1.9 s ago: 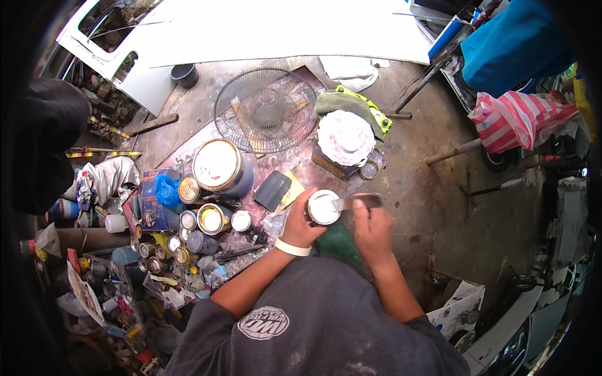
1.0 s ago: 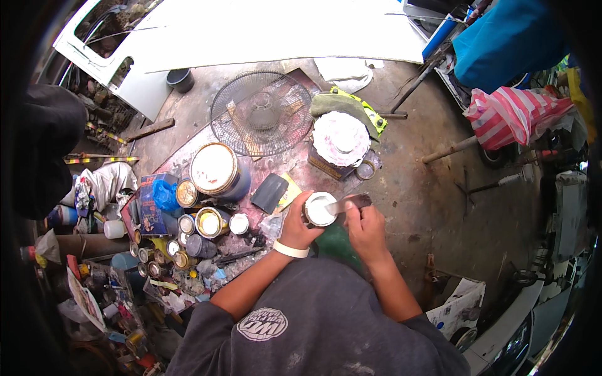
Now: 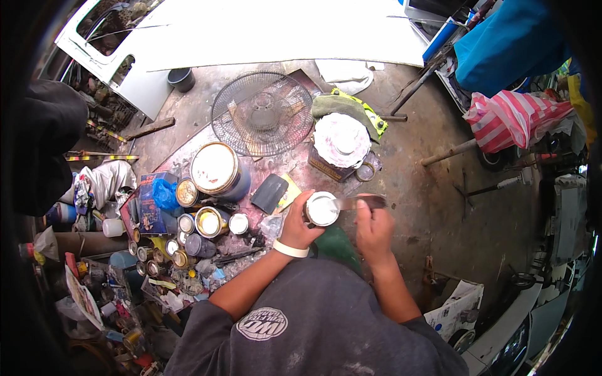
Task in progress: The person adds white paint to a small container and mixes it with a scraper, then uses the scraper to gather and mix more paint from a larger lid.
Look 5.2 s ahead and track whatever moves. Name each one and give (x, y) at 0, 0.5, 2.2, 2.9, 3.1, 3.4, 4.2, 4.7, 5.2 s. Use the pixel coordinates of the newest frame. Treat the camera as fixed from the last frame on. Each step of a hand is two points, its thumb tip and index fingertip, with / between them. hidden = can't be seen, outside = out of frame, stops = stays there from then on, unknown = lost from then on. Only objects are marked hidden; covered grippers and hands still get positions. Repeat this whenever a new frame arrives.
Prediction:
small can of white paint: (322, 209) (322, 208) (325, 204) (325, 200) (325, 199) (330, 199) (332, 200) (334, 204) (336, 193)
long flat metal scraper: (359, 203) (351, 206) (349, 205) (352, 194) (364, 191) (382, 189) (384, 191) (383, 188) (383, 172)
left hand: (325, 223)/(311, 192) (324, 221)/(312, 190) (326, 218)/(314, 187) (325, 214)/(314, 183) (326, 214)/(315, 182) (331, 215)/(320, 183) (333, 217)/(323, 183) (336, 219)/(328, 184) (338, 209)/(328, 173)
right hand: (357, 206)/(355, 202) (352, 206)/(349, 204) (351, 206)/(352, 199) (355, 197)/(353, 192) (374, 192)/(370, 188) (402, 186)/(397, 181) (408, 184)/(403, 183) (406, 172)/(401, 175) (406, 157)/(400, 160)

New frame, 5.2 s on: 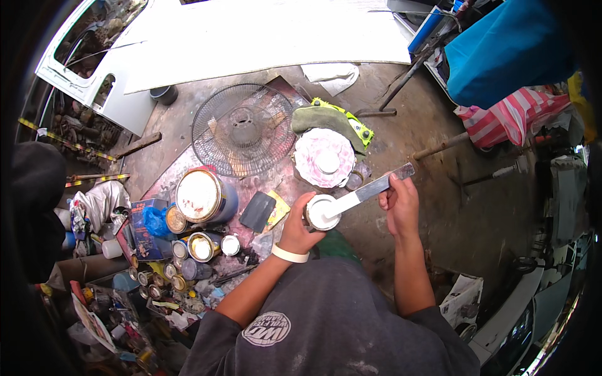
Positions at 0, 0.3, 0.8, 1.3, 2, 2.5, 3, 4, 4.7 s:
small can of white paint: (323, 212) (320, 208) (325, 204) (322, 205) (323, 206) (322, 207) (320, 207) (295, 217) (291, 218)
long flat metal scraper: (370, 191) (369, 183) (375, 163) (373, 154) (375, 162) (371, 165) (370, 180) (310, 206) (313, 218)
left hand: (326, 228)/(313, 194) (326, 222)/(311, 188) (330, 218)/(313, 184) (327, 219)/(309, 185) (329, 220)/(310, 187) (328, 221)/(308, 188) (329, 219)/(308, 187) (307, 226)/(283, 198) (301, 228)/(279, 198)
right hand: (394, 173)/(387, 176) (391, 165)/(385, 168) (398, 146)/(392, 149) (394, 139)/(388, 141) (396, 148)/(390, 150) (390, 151)/(387, 154) (391, 166)/(385, 168) (310, 215)/(314, 204) (309, 219)/(312, 215)

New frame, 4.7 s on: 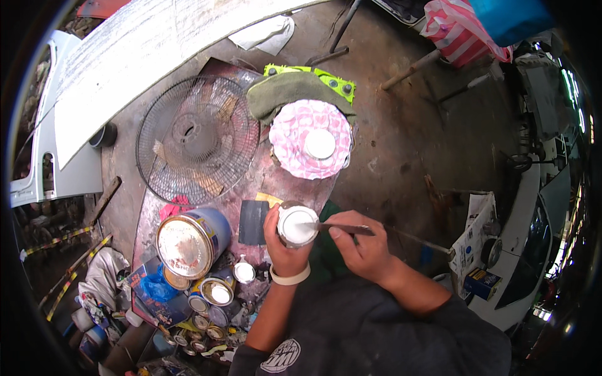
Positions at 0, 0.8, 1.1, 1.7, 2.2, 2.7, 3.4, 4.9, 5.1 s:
small can of white paint: (299, 226) (318, 223) (322, 222) (331, 223) (353, 214) (363, 205) (353, 212) (344, 210) (337, 207)
long flat metal scraper: (334, 227) (353, 227) (364, 226) (365, 213) (387, 211) (397, 206) (388, 216) (371, 195) (367, 191)
left hand: (314, 229)/(276, 211) (328, 234)/(290, 214) (334, 233)/(295, 213) (342, 228)/(305, 217) (370, 200)/(330, 216) (365, 201)/(345, 218) (353, 221)/(335, 224) (354, 203)/(320, 214) (350, 201)/(313, 209)
right hand: (330, 230)/(330, 224) (354, 229)/(349, 223) (364, 226)/(358, 220) (364, 218)/(361, 215) (389, 214)/(381, 212) (401, 197)/(392, 202) (395, 203)/(384, 208) (370, 199)/(365, 197) (370, 194)/(364, 191)

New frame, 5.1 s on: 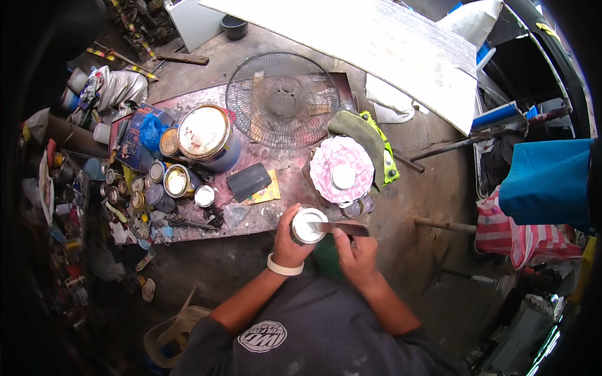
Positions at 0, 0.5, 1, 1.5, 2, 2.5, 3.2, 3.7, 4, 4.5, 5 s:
small can of white paint: (309, 226) (304, 220) (298, 212) (297, 213) (299, 212) (301, 214) (282, 215) (253, 219) (251, 223) (268, 219) (298, 218)
long flat metal scraper: (339, 227) (340, 227) (334, 216) (325, 211) (327, 215) (346, 208) (324, 199) (263, 175) (252, 179) (294, 188) (330, 218)
left hand: (319, 234)/(296, 207) (315, 229)/(293, 201) (310, 221)/(287, 191) (309, 222)/(287, 192) (309, 222)/(289, 192) (308, 225)/(290, 193) (292, 225)/(270, 196) (266, 227)/(237, 205) (264, 229)/(233, 209) (282, 226)/(252, 203) (307, 227)/(285, 199)
right hand: (338, 230)/(337, 227) (339, 225)/(338, 223) (328, 216)/(329, 212) (322, 216)/(324, 208) (325, 216)/(327, 210) (366, 204)/(364, 209) (343, 188)/(339, 191) (270, 150)/(274, 163) (255, 153)/(261, 166) (303, 175)/(300, 182) (331, 221)/(330, 217)

